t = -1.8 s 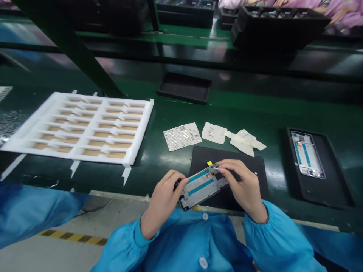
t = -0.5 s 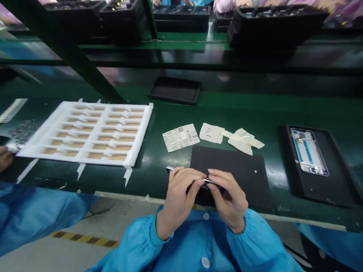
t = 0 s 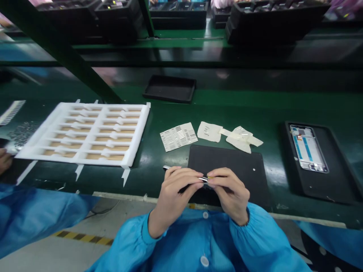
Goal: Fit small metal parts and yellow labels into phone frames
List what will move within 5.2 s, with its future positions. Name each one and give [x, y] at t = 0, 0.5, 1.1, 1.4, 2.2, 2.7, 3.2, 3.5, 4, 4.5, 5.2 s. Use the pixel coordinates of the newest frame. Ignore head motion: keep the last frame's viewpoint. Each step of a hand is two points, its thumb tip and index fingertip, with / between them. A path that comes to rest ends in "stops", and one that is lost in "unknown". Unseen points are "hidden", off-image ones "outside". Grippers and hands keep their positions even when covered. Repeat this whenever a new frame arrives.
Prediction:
phone frame with blue strips and yellow tab: [199, 178] [203, 181] [202, 184] [202, 184] [199, 185] [197, 187] [197, 183] [196, 183] [196, 184] [197, 188] [199, 191]
left hand: [201, 181]/[203, 184] [201, 181]/[205, 183] [203, 184]/[208, 187] [200, 186]/[206, 186] [195, 192]/[205, 186] [200, 195]/[205, 190] [196, 190]/[204, 185] [195, 191]/[203, 184] [193, 193]/[200, 188] [192, 195]/[199, 191] [194, 200]/[201, 194]
right hand: [211, 182]/[207, 183] [213, 185]/[221, 175] [218, 189]/[213, 189] [217, 189]/[214, 188] [216, 192]/[209, 186] [216, 196]/[207, 189] [220, 192]/[208, 186] [218, 191]/[207, 186] [219, 193]/[204, 186] [219, 197]/[205, 189] [219, 202]/[208, 196]

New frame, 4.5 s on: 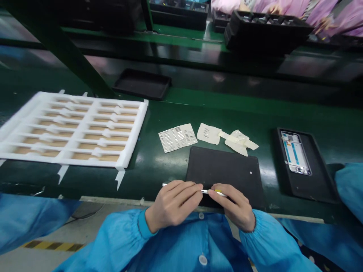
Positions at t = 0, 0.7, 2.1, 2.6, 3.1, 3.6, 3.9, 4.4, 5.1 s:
phone frame with blue strips and yellow tab: [201, 190] [202, 194] [203, 213] [205, 216] [206, 216] [209, 214] [220, 187] [214, 173] [212, 174]
left hand: [198, 199]/[203, 194] [199, 204]/[205, 197] [200, 193]/[208, 191] [201, 196]/[211, 198] [201, 196]/[205, 206] [197, 198]/[200, 201] [204, 185]/[216, 178] [204, 172]/[215, 169] [205, 176]/[215, 172]
right hand: [221, 199]/[208, 192] [221, 204]/[211, 199] [209, 181]/[203, 188] [209, 184]/[203, 192] [209, 184]/[203, 191] [214, 187]/[204, 189] [230, 179]/[218, 174] [228, 178]/[220, 174] [230, 182]/[219, 174]

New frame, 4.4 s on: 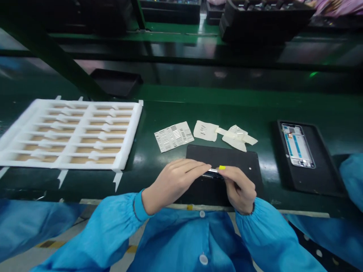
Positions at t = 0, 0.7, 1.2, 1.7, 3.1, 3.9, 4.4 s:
phone frame with blue strips and yellow tab: [210, 172] [206, 172] [202, 176] [167, 163] [174, 167] [179, 167] [181, 168]
left hand: [198, 172]/[210, 167] [200, 175]/[210, 171] [198, 178]/[208, 173] [174, 164]/[180, 163] [174, 173]/[185, 169] [186, 167]/[190, 165] [184, 165]/[189, 169]
right hand: [225, 176]/[216, 172] [228, 180]/[214, 172] [240, 172]/[239, 164] [180, 130]/[180, 132] [176, 127]/[177, 127] [199, 170]/[192, 169] [202, 173]/[188, 166]

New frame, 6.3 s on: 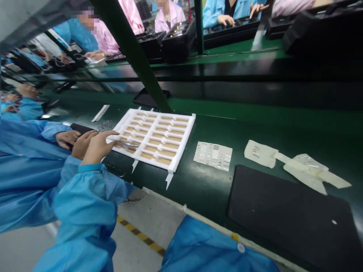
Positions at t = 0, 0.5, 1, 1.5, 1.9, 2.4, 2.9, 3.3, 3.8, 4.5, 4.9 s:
phone frame with blue strips and yellow tab: [124, 141] [134, 143] hidden hidden hidden hidden hidden hidden hidden hidden hidden
phone frame with blue strips and yellow tab: outside outside outside outside [281, 202] [254, 209] [243, 208] [245, 209] [248, 214] [248, 219] [237, 216]
phone frame with blue strips and yellow tab: hidden hidden hidden hidden hidden hidden outside outside outside [319, 216] [319, 216]
shallow black plastic tray: outside outside outside outside outside outside [204, 89] stops
shallow black plastic tray: hidden hidden hidden hidden hidden hidden hidden hidden hidden outside [290, 100]
left hand: [122, 137]/[120, 135] [235, 192]/[246, 187] [253, 220]/[270, 210] [278, 232]/[297, 227] [292, 208]/[286, 190] [257, 203]/[256, 187] [252, 203]/[247, 187] [258, 204]/[247, 187] [259, 211]/[259, 196] [257, 214]/[258, 197] [236, 217]/[238, 197]

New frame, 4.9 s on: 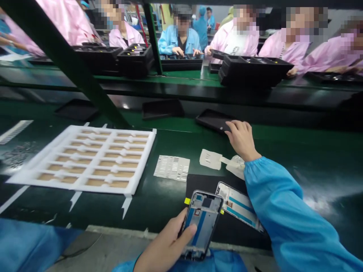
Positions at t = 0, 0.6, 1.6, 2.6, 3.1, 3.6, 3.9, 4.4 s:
phone frame with blue strips and yellow tab: [199, 224] [180, 205] [185, 196] [197, 198] [204, 194] [208, 196] stops
shallow black plastic tray: [218, 122] [203, 124] stops
left hand: [192, 225]/[195, 205] [183, 197]/[187, 192] [182, 192]/[187, 187] [196, 204]/[200, 194] [196, 198]/[199, 198] [199, 198]/[203, 200] stops
right hand: [230, 131]/[228, 124] [186, 164]/[185, 166] [194, 151]/[195, 154] [205, 200]/[200, 196] [214, 196]/[218, 200] [217, 200]/[219, 209] [219, 201]/[214, 205] [219, 200]/[213, 203]

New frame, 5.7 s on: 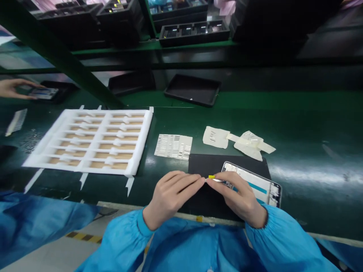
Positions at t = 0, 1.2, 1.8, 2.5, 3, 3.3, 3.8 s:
phone frame with blue strips and yellow tab: [204, 180] [181, 177] [183, 178] [179, 182] [182, 185] [184, 187] [186, 184]
left hand: [195, 185]/[205, 181] [184, 164]/[188, 165] [183, 168]/[189, 167] [177, 183]/[182, 176] [178, 187]/[184, 185] stops
right hand: [222, 184]/[207, 181] [183, 142]/[182, 145] [196, 141]/[201, 140] [195, 180]/[191, 182] [191, 185]/[187, 187] [190, 190]/[184, 184] [197, 195]/[185, 185]

